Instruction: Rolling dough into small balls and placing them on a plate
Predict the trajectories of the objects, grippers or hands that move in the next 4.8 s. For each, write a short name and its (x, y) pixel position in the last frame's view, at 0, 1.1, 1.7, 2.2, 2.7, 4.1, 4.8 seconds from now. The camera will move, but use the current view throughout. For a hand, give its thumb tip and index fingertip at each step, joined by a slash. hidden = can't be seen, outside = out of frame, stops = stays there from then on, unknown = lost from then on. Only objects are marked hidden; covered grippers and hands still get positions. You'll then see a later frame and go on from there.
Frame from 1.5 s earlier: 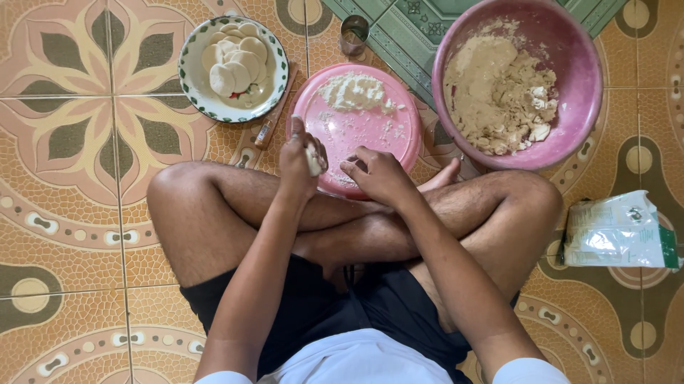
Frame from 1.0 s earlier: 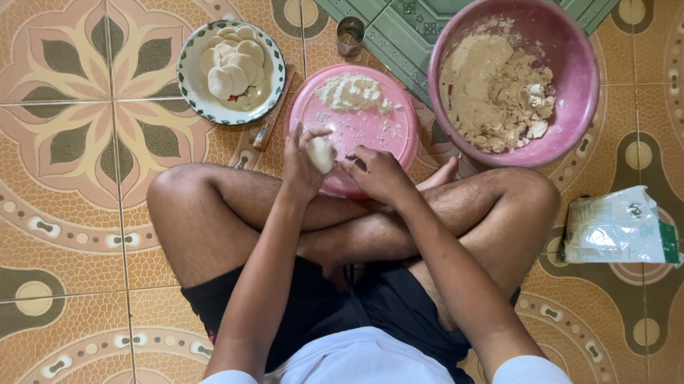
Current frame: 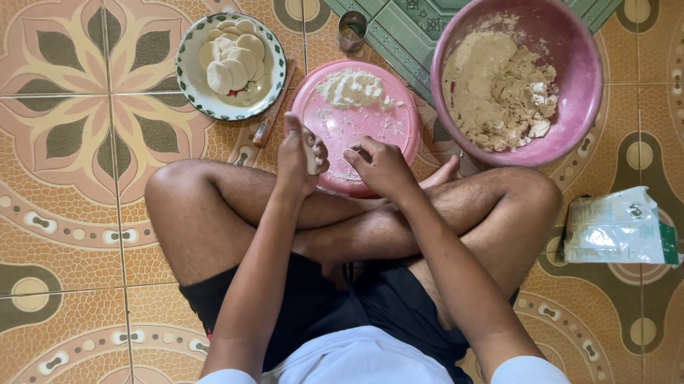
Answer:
small lump of white dough: (310, 157) (310, 144) (306, 150) (300, 129) (301, 139) (308, 158) (300, 148)
left hand: (283, 114)/(306, 142) (267, 111)/(320, 118) (282, 114)/(310, 142) (279, 108)/(311, 113) (275, 109)/(311, 112) (309, 120)/(315, 112) (268, 114)/(295, 117)

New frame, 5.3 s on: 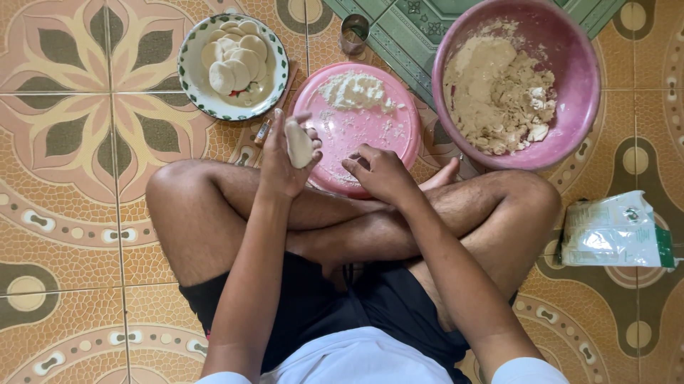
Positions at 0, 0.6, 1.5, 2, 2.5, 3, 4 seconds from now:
small lump of white dough: (298, 144) (298, 149) (305, 145) (300, 152) (311, 131) (313, 159) (310, 124)
left hand: (275, 110)/(307, 114) (274, 112)/(303, 147) (273, 109)/(312, 122) (277, 113)/(295, 146) (297, 114)/(315, 111) (300, 115)/(321, 142) (284, 111)/(308, 106)

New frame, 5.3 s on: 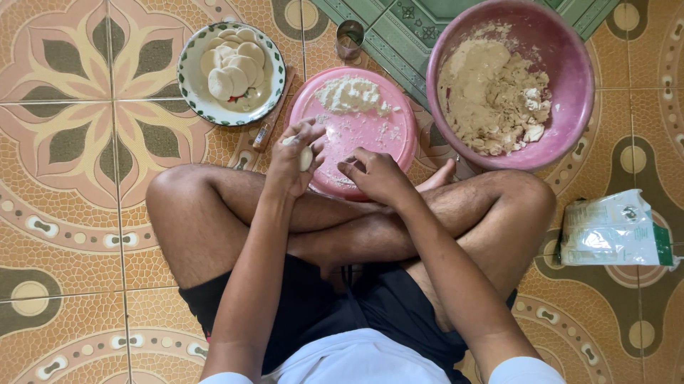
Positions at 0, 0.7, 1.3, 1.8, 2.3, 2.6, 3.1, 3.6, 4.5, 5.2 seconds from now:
small lump of white dough: (305, 156) (303, 152) (306, 146) (313, 155) (323, 138) (307, 140) (315, 162) stops
left hand: (307, 128)/(308, 118) (266, 115)/(304, 121) (278, 115)/(319, 130) (308, 118)/(315, 152) (312, 126)/(323, 119) (297, 123)/(321, 129) (303, 123)/(313, 154) (324, 138)/(324, 133) (301, 129)/(326, 129) (302, 122)/(324, 131)

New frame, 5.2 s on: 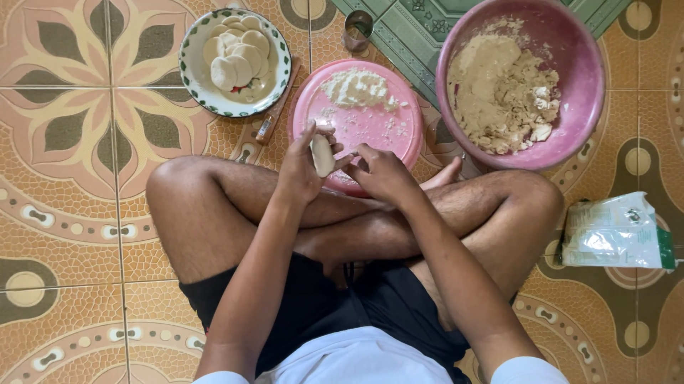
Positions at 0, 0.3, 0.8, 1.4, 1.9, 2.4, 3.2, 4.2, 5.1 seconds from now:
small lump of white dough: (322, 156) (321, 168) (336, 148) (311, 146) (309, 159) (331, 144) (334, 177) (339, 158) (342, 156)
left hand: (309, 119)/(330, 128) (318, 123)/(330, 156) (321, 129)/(333, 126) (309, 124)/(314, 120) (300, 117)/(304, 149) (323, 142)/(329, 129) (307, 130)/(330, 164) (327, 133)/(350, 139) (325, 125)/(345, 140)
right hand: (347, 170)/(353, 161) (346, 173)/(352, 162) (347, 169)/(351, 159) (344, 170)/(351, 160) (349, 168)/(350, 157) (352, 166)/(354, 155) (364, 150)/(365, 141) (377, 140)/(376, 153) (389, 147)/(386, 145)

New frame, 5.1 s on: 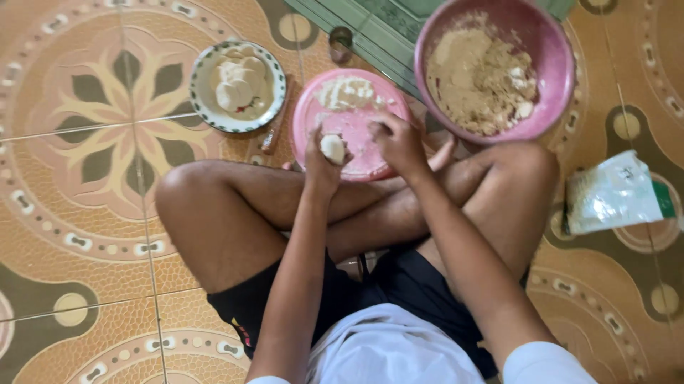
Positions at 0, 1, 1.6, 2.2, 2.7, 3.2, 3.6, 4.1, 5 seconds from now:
small lump of white dough: (332, 148) (324, 156) (324, 143) (316, 161) (334, 133) (319, 147) (322, 155) (332, 137) (325, 151)
left hand: (313, 120)/(334, 133) (296, 121)/(317, 148) (310, 121)/(328, 117) (287, 122)/(304, 151) (306, 123)/(329, 119) (297, 118)/(325, 127) (294, 117)/(320, 146) (318, 124)/(330, 116) (311, 119)/(324, 130)
right hand: (371, 128)/(368, 128) (365, 135)/(367, 143) (364, 138)/(364, 145) (365, 140)/(365, 145) (365, 140)/(364, 144) (362, 142)/(362, 144) stops

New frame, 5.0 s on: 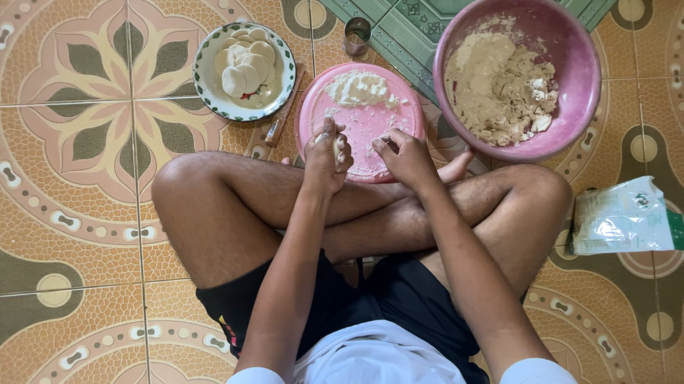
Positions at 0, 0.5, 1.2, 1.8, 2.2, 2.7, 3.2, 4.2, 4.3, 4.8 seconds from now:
small lump of white dough: (339, 150) (343, 144) (328, 159) (348, 135) (330, 157) (334, 151) (342, 132) (350, 140) (356, 131) (345, 148)
left hand: (326, 116)/(339, 128) (332, 121)/(343, 106) (302, 123)/(322, 155) (336, 119)/(340, 107) (290, 120)/(320, 146) (289, 119)/(330, 132) (326, 116)/(348, 112) (329, 126)/(349, 120) (342, 129)/(351, 121) (326, 118)/(355, 122)

